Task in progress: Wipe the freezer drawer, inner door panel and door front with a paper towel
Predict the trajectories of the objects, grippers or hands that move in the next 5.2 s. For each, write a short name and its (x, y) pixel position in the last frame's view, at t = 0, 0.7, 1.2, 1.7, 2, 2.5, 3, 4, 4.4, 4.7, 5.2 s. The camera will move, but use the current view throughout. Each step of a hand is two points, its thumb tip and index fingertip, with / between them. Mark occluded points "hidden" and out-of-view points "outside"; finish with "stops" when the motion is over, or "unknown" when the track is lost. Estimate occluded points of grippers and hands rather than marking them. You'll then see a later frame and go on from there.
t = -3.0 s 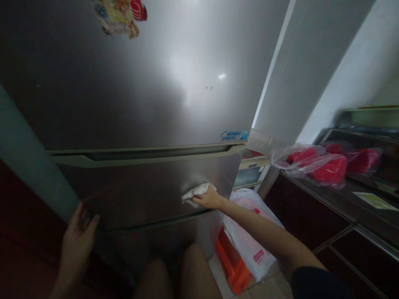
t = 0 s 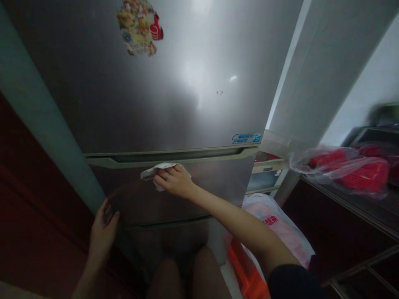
white paper towel: (160, 173) (228, 168) (187, 168) (192, 212) (194, 193) (197, 193) (192, 199) (182, 211) (181, 169) (175, 210) (171, 191)
right hand: (157, 180)/(155, 178) (228, 169)/(225, 166) (183, 174)/(179, 170) (190, 216)/(191, 221) (194, 201)/(194, 202) (194, 200)/(192, 200) unknown

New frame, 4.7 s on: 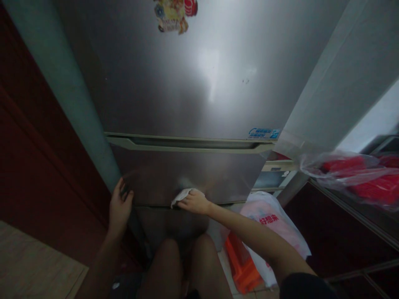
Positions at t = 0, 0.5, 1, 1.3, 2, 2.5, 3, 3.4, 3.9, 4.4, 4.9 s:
white paper towel: (183, 196) (182, 178) (172, 190) (174, 199) (170, 197) (179, 198) (178, 197) (180, 196) (176, 196) (166, 176) (170, 173)
left hand: (134, 189)/(124, 177) (134, 189)/(124, 177) (134, 190)/(124, 177) (134, 193)/(125, 179) (180, 206)/(177, 198) (181, 199)/(177, 198) (184, 201)/(186, 198) (189, 202)/(187, 196) (187, 199)/(184, 196) (180, 166)/(178, 173) (187, 170)/(186, 172)
right hand: (182, 204)/(179, 204) (181, 188)/(177, 186) (172, 199)/(169, 198) (175, 208)/(173, 208) (180, 205)/(176, 202) (220, 212)/(214, 208) (236, 207)/(230, 205) (239, 217)/(233, 215) (246, 214)/(240, 212) (251, 177)/(245, 172) (247, 169)/(242, 166)

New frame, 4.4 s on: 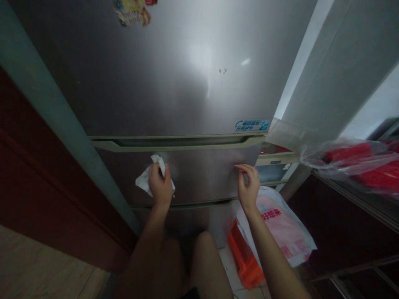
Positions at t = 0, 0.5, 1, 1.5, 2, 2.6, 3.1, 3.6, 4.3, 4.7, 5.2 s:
white paper towel: (153, 177) (158, 173) (175, 170) (175, 167) (177, 169) (132, 168) (95, 160) (91, 159) (87, 156) (105, 183) (112, 194)
left hand: (167, 166)/(166, 173) (176, 170)/(174, 171) (172, 154)/(177, 161) (163, 156)/(170, 159) (170, 157)/(180, 162) (118, 158)/(128, 157) (103, 151)/(105, 158) (105, 151)/(104, 158) (102, 151)/(103, 158) (125, 182)/(124, 188) (130, 187)/(132, 192)
right hand: (242, 172)/(236, 167) (238, 164)/(232, 162) (237, 164)/(232, 163) (237, 165)/(231, 164) stops

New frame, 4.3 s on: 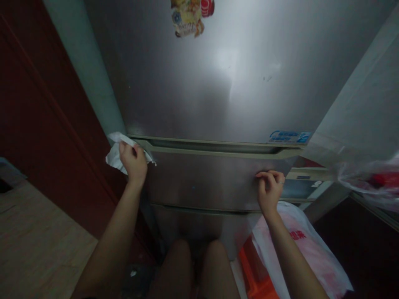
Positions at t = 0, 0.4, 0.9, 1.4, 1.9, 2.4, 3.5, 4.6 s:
white paper towel: (125, 152) (134, 178) (139, 189) (129, 168) (147, 201) (140, 162) (152, 167) (160, 203)
left hand: (136, 148)/(136, 156) (150, 179)/(149, 185) (153, 184)/(155, 189) (150, 170)/(148, 176) (160, 201)/(161, 204) (157, 157)/(158, 164) (162, 161)/(166, 167) (171, 203)/(173, 209)

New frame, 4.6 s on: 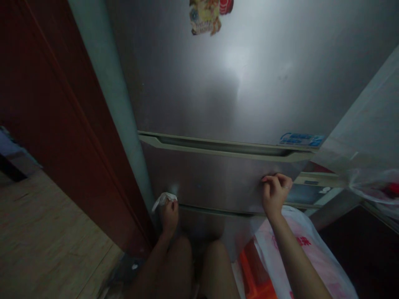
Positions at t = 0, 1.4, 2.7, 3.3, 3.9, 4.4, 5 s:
white paper towel: (165, 199) (177, 205) (185, 201) (184, 173) (195, 164) (203, 161) (146, 172)
left hand: (175, 200)/(177, 206) (187, 204)/(188, 207) (194, 209)/(196, 213) (185, 166)/(185, 175) (214, 162)/(213, 168) (206, 160)/(206, 167) (147, 166)/(148, 176)

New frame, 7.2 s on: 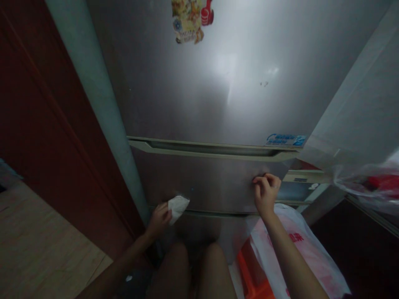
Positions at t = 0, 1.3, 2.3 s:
white paper towel: (177, 207) (181, 207) (253, 206)
left hand: (171, 210)/(173, 215) (195, 206)/(194, 215) (264, 215)/(266, 217)
right hand: (258, 184)/(254, 182) (263, 188)/(257, 184) (284, 204)/(277, 195)

